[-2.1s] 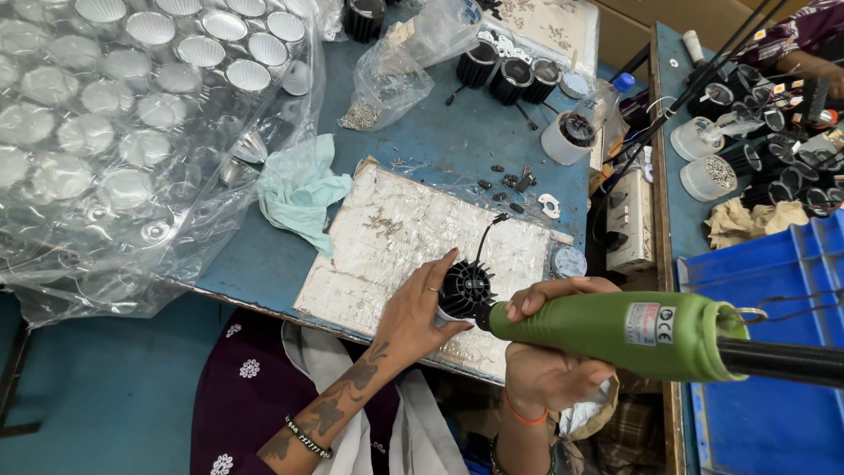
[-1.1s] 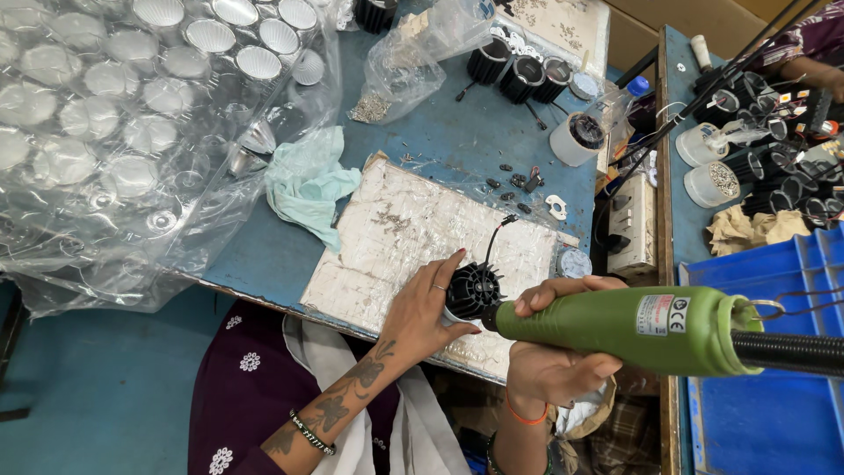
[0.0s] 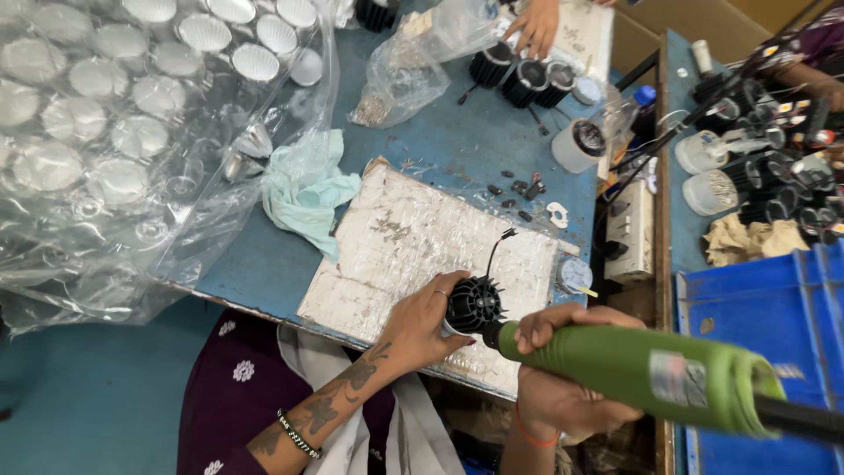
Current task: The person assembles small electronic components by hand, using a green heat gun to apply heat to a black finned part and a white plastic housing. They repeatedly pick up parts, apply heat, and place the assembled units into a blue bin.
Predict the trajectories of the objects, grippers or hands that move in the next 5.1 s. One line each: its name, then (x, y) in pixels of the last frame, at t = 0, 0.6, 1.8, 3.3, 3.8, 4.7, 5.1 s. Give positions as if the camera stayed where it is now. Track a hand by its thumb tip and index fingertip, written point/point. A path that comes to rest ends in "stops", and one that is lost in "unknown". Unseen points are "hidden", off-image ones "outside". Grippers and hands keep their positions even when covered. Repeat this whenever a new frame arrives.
green electric screwdriver: (633, 369) (657, 354) outside stops
assembled lamp with white housing and black fins: (472, 305) (472, 309) (459, 308) (446, 348) (444, 374) (442, 393) (436, 385)
left hand: (471, 342)/(463, 271) (473, 346)/(466, 278) (433, 320)/(461, 296) (446, 361)/(432, 313) (441, 375)/(428, 320) (443, 371)/(435, 330) (440, 377)/(428, 327)
right hand: (638, 419)/(585, 318) (643, 399)/(579, 310) (520, 411)/(643, 376) (429, 398)/(464, 345) (421, 417)/(418, 391) (406, 434)/(436, 382) (489, 429)/(503, 436)

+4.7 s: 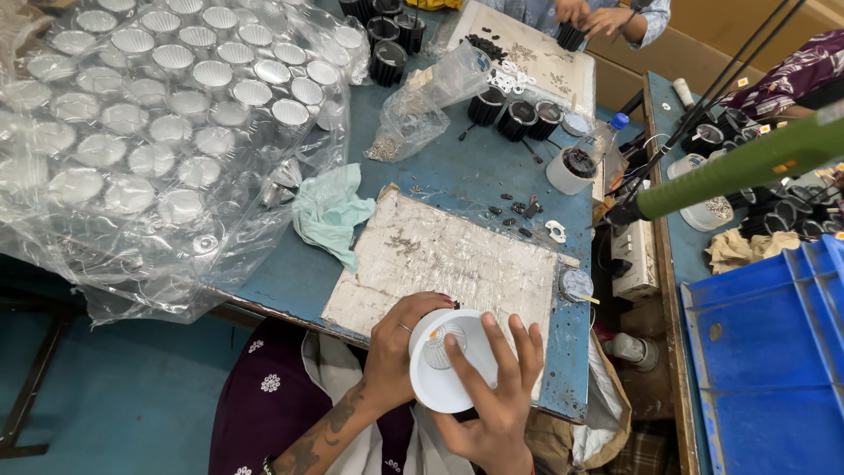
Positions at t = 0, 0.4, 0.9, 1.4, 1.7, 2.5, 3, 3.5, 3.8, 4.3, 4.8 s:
assembled lamp with white housing and black fins: (452, 358) (447, 353) (448, 360) (446, 355) (449, 359) (404, 307) (419, 318) (436, 346) (462, 372) outside outside
left hand: (453, 344)/(444, 304) (450, 349)/(437, 300) (450, 344)/(437, 303) (445, 339)/(434, 301) (445, 336)/(443, 312) (445, 344)/(434, 305) (409, 321)/(450, 327) (444, 366)/(465, 352) (451, 389)/(450, 338) (511, 419)/(527, 346) (461, 359)/(467, 341)
right hand: (423, 393)/(446, 345) (493, 384)/(506, 392) (415, 433)/(438, 374) (436, 407)/(461, 390) (423, 429)/(456, 373) (480, 392)/(535, 371) (506, 381)/(507, 373) (495, 374)/(515, 361) (443, 401)/(463, 335) outside/(644, 442) outside

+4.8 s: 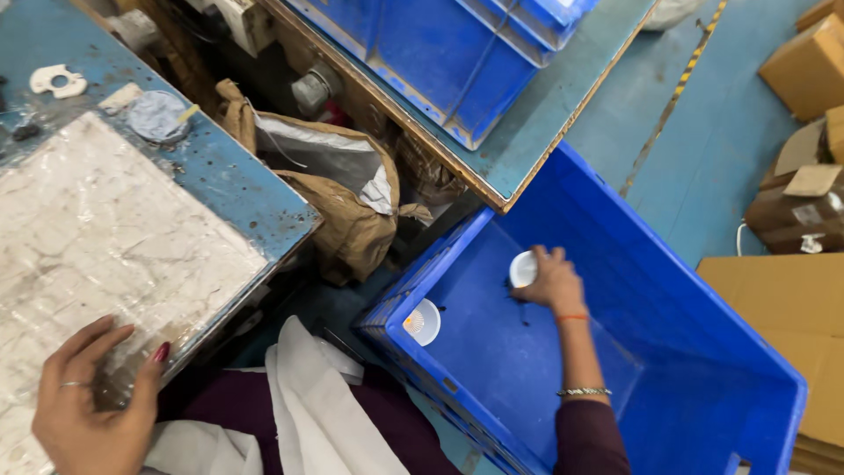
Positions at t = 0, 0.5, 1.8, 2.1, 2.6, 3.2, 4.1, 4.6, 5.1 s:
assembled lamp with white housing and black fins: (525, 272) (449, 282) (444, 309) (444, 309) hidden hidden hidden hidden hidden
white plastic housing: hidden hidden hidden hidden hidden hidden (305, 185) (13, 465) (81, 404)
left hand: (155, 360)/(130, 344) (163, 365)/(143, 345) (146, 366)/(138, 372) (148, 369)/(144, 382) (132, 400)/(121, 398) (156, 409)/(150, 403) (124, 411)/(135, 372) (18, 463)/outside (139, 404)/(46, 351)
right hand: (512, 298)/(532, 249) (436, 302)/(453, 254) (513, 293)/(521, 284) (518, 181)/(535, 174) outside (175, 182)/(175, 167) (298, 233)/(292, 220) (152, 391)/(124, 383) (102, 227)/(164, 127)

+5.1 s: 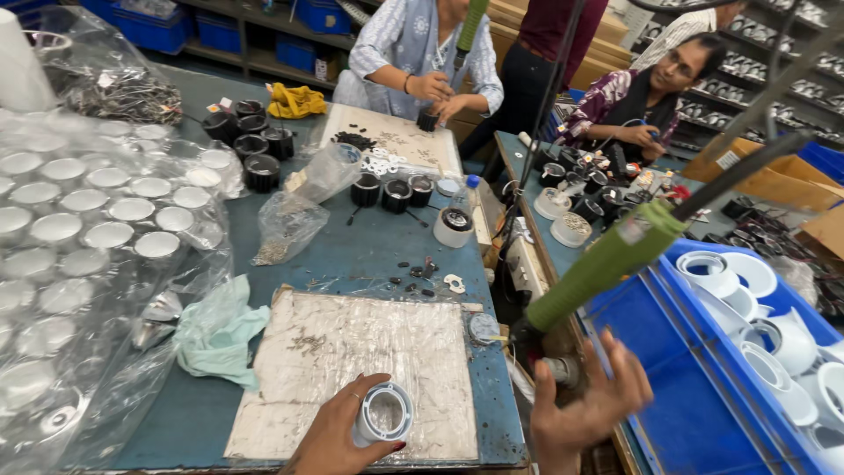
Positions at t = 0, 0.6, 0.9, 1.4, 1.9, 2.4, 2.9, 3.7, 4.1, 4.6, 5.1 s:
green electric screwdriver: (600, 267) (544, 253) (561, 256) (583, 253) (534, 283) (538, 320) (559, 309) (519, 242) stops
white plastic housing: (384, 416) (390, 413) (389, 413) (390, 414) (381, 409) (379, 420) (379, 413) (379, 413) (365, 409) (305, 404) (307, 398)
silver reflector cone: (150, 334) (150, 334) (150, 334) (150, 334) (150, 334) (150, 334) (161, 328) (178, 319) (158, 335) (241, 418) (398, 388)
left hand: (399, 444)/(387, 374) (403, 439)/(392, 375) (402, 443)/(394, 374) (400, 450)/(386, 369) (390, 442)/(383, 361) (387, 433)/(372, 372) (152, 332)/(166, 317) (182, 341)/(161, 319) (159, 366)/(139, 335) (231, 451)/(241, 409) (387, 396)/(388, 377)
right hand: (542, 362)/(615, 355) (497, 284)/(512, 254) (516, 292)/(516, 259) (568, 287)/(537, 258) (527, 306)/(519, 277) (541, 316)/(540, 292) (536, 309)/(553, 277) (408, 423)/(417, 341) (356, 441)/(356, 371) (291, 444)/(285, 374) (382, 211)/(399, 192)

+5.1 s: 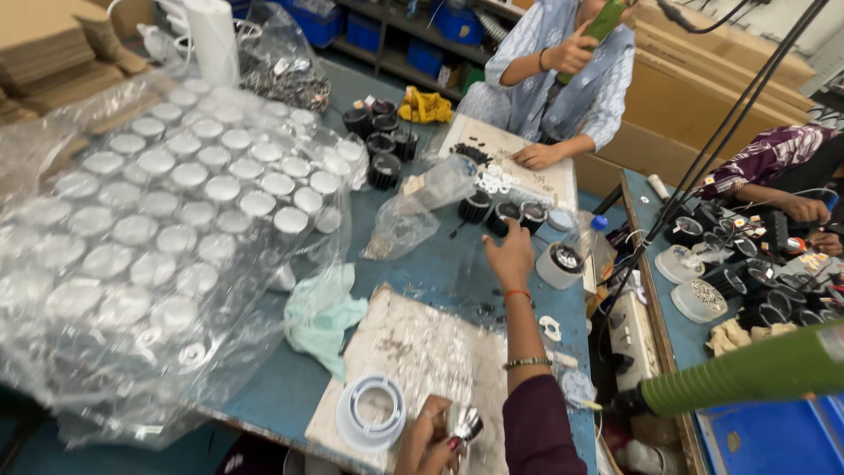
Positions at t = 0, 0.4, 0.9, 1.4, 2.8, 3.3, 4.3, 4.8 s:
silver reflector cone: (466, 425) (470, 427) (475, 429) outside (503, 445) (480, 436) stops
black finned heat sink with LED: (504, 218) (514, 220) (485, 284) (471, 434) stops
left hand: (454, 429)/(456, 409) (456, 422)/(453, 403) (467, 451)/(464, 416) outside/(413, 459) (483, 474)/(462, 382) outside/(469, 380) stops
right hand: (484, 235)/(505, 220) (510, 230)/(515, 225) (493, 308)/(495, 296) (477, 466)/(483, 441) outside/(488, 425) (504, 465)/(459, 437) (496, 461)/(463, 432) (496, 462)/(462, 430)

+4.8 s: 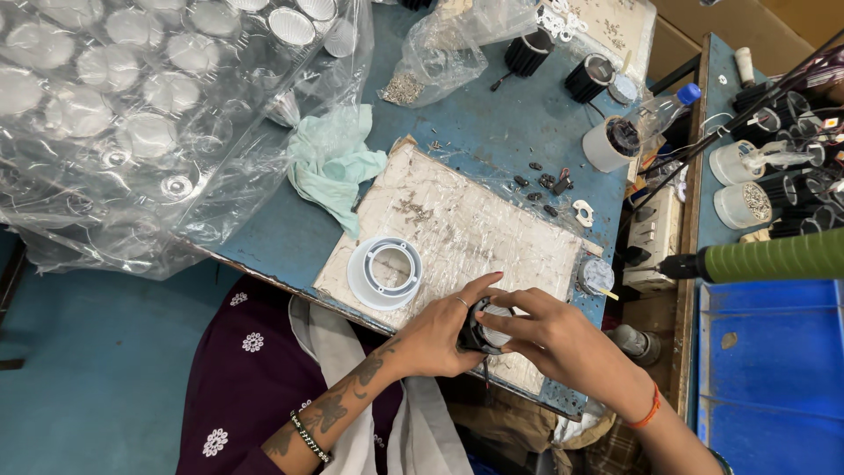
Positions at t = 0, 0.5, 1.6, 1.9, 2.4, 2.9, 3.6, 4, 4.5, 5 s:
right hand: (510, 354)/(480, 319) (515, 349)/(481, 319) (500, 354)/(482, 314) (499, 356)/(486, 307) (501, 353)/(482, 309) (505, 355)/(484, 309) (501, 357)/(480, 314) (500, 353)/(481, 310) (504, 352)/(480, 310) (514, 344)/(492, 298)

